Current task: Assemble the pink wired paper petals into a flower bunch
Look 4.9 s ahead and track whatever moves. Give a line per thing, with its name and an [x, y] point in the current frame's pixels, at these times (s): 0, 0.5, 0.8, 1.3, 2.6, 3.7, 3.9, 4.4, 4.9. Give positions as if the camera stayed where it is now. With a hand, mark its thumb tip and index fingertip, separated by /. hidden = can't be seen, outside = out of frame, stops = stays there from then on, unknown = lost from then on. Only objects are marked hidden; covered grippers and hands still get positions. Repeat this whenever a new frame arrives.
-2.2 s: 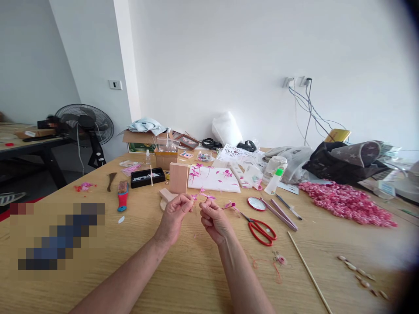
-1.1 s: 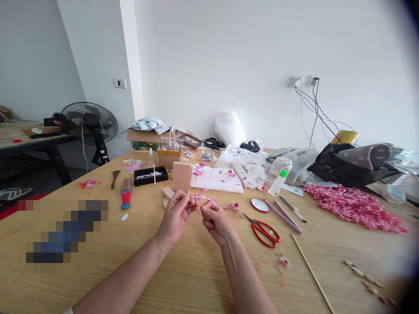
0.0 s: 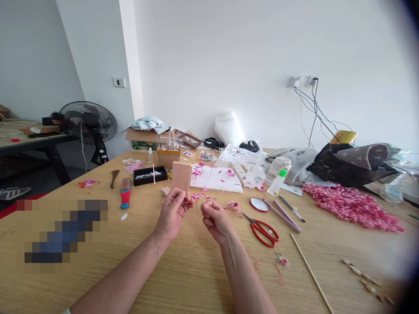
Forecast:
pink wired paper petal bunch: [202, 198] [201, 198] [201, 199] [201, 200] [200, 199] [197, 201] [193, 197] [194, 201] [182, 191]
left hand: [185, 194]/[185, 200] [191, 197]/[193, 200] [198, 204]/[203, 202] [200, 205]/[201, 204] [196, 202]/[195, 204] [197, 201]/[198, 204] [194, 199]/[193, 199] [197, 204]/[199, 207] [184, 194]/[185, 194]
right hand: [204, 206]/[208, 210] [203, 205]/[204, 205] [201, 206]/[201, 206] [200, 208]/[204, 210] [200, 207]/[204, 209] [192, 210]/[194, 206] [196, 206]/[200, 201] [200, 206]/[197, 207] [216, 200]/[215, 201]

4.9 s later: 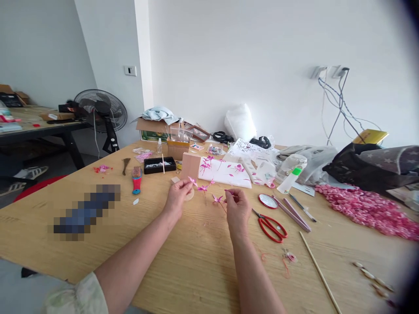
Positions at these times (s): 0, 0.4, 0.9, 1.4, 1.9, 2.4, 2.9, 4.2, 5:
pink wired paper petal bunch: [192, 181] [192, 186] [196, 193] [183, 183] [195, 193] [194, 200] [195, 195] [190, 190] [201, 200]
left hand: [195, 184]/[195, 185] [193, 189]/[194, 191] [196, 196]/[198, 197] [185, 187]/[186, 187] [195, 197]/[197, 199] [197, 200]/[198, 203] [197, 198]/[200, 197] [189, 193]/[193, 194] [194, 198]/[196, 201]
right hand: [225, 192]/[225, 194] [198, 212]/[192, 210] [199, 202]/[197, 200] [203, 204]/[200, 207] [203, 201]/[200, 191] [208, 197]/[203, 199] [208, 198]/[203, 198] [213, 195]/[214, 190] [214, 199]/[210, 202]

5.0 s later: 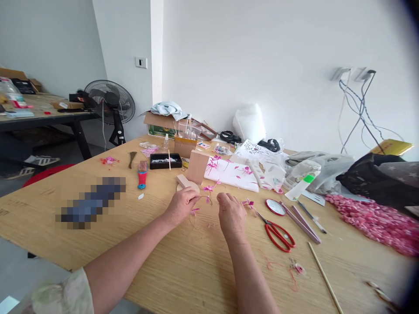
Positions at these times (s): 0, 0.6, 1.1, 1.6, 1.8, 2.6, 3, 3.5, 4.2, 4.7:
pink wired paper petal bunch: [208, 200] [206, 201] [208, 203] [205, 203] [204, 202] [197, 193] [194, 184] [204, 199] [212, 196] [205, 193]
left hand: [201, 197]/[203, 201] [206, 203]/[205, 201] [200, 201]/[197, 209] [203, 203]/[203, 200] [204, 203]/[203, 201] [195, 193]/[198, 196] [195, 188]/[196, 190] [203, 200]/[205, 204] [198, 192]/[204, 197] [203, 197]/[204, 199]
right hand: [221, 200]/[217, 203] [216, 200]/[211, 203] [219, 201]/[215, 205] [215, 199]/[211, 203] [213, 199]/[209, 202] [217, 200]/[213, 205] [194, 208]/[192, 209] [206, 200]/[204, 199] [213, 198]/[210, 198] [208, 200]/[209, 191]

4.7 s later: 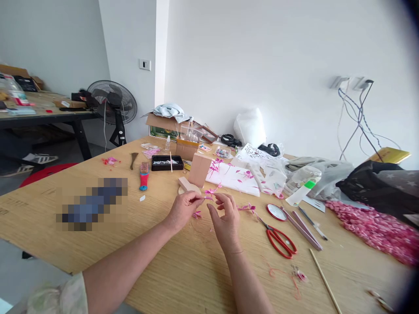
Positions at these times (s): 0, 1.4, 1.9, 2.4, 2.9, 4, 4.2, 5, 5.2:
pink wired paper petal bunch: [208, 197] [204, 197] [197, 190] [201, 194] [208, 204] [196, 218] stops
left hand: [206, 201]/[206, 202] [206, 200]/[205, 203] [201, 195]/[198, 198] [204, 199]/[204, 200] [208, 204]/[205, 212] [203, 203]/[203, 210] [195, 192]/[196, 197] [204, 200]/[205, 204] [206, 204]/[206, 207]
right hand: [211, 204]/[212, 195] [212, 203]/[208, 206] [229, 200]/[225, 202] [207, 207]/[204, 198] [211, 206]/[208, 199] [217, 202]/[213, 207] [226, 201]/[224, 205] [209, 207]/[204, 208] [211, 205]/[208, 199]

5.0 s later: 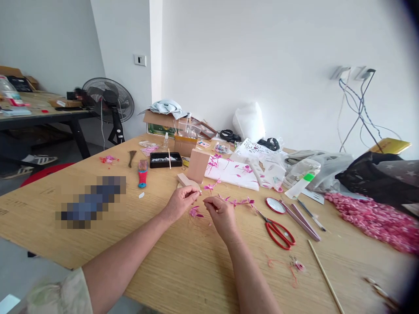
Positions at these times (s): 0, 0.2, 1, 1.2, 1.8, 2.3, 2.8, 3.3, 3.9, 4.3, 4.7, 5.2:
left hand: [202, 195]/[203, 199] [204, 199]/[205, 202] [203, 198]/[202, 202] [197, 189]/[202, 202] [198, 192]/[195, 197] [201, 197]/[198, 202] [189, 183]/[189, 186] [179, 175]/[176, 186] [170, 161]/[168, 163] [165, 164]/[156, 171] [129, 154]/[123, 156] [112, 153]/[109, 155]
right hand: [208, 202]/[203, 203] [209, 200]/[206, 194] [224, 194]/[223, 197] [221, 194]/[220, 198] [229, 196]/[229, 199] [234, 196]/[233, 198] [229, 210]/[222, 211] [253, 190]/[253, 188] [217, 218]/[215, 219] [219, 216]/[215, 215] [220, 210]/[217, 211] [223, 212]/[223, 212]

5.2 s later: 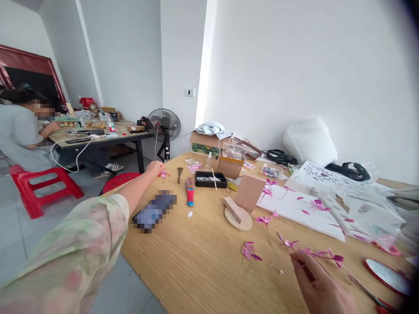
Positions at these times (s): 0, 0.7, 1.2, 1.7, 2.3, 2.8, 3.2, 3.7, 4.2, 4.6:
pink paper flower on wire stem: [287, 242] [287, 242] [287, 242] [287, 242] [330, 236] [297, 232] [267, 213] [268, 219] [270, 220] [271, 220]
left hand: [167, 168]/[164, 170] [177, 160]/[175, 165] [276, 253]/[282, 260] [261, 225]/[265, 224] [276, 240]/[280, 236] [305, 245]/[312, 258] [276, 224]/[275, 230] [277, 228]/[276, 232] [279, 231]/[280, 235] [278, 231]/[279, 234]
right hand: [293, 262]/[292, 262] [289, 263]/[283, 264] [324, 265]/[317, 264] [298, 253]/[299, 261] [324, 245]/[318, 246] [298, 249]/[296, 259] [290, 248]/[278, 244] [272, 250]/[275, 243] [286, 247]/[285, 256] [282, 248]/[282, 252]

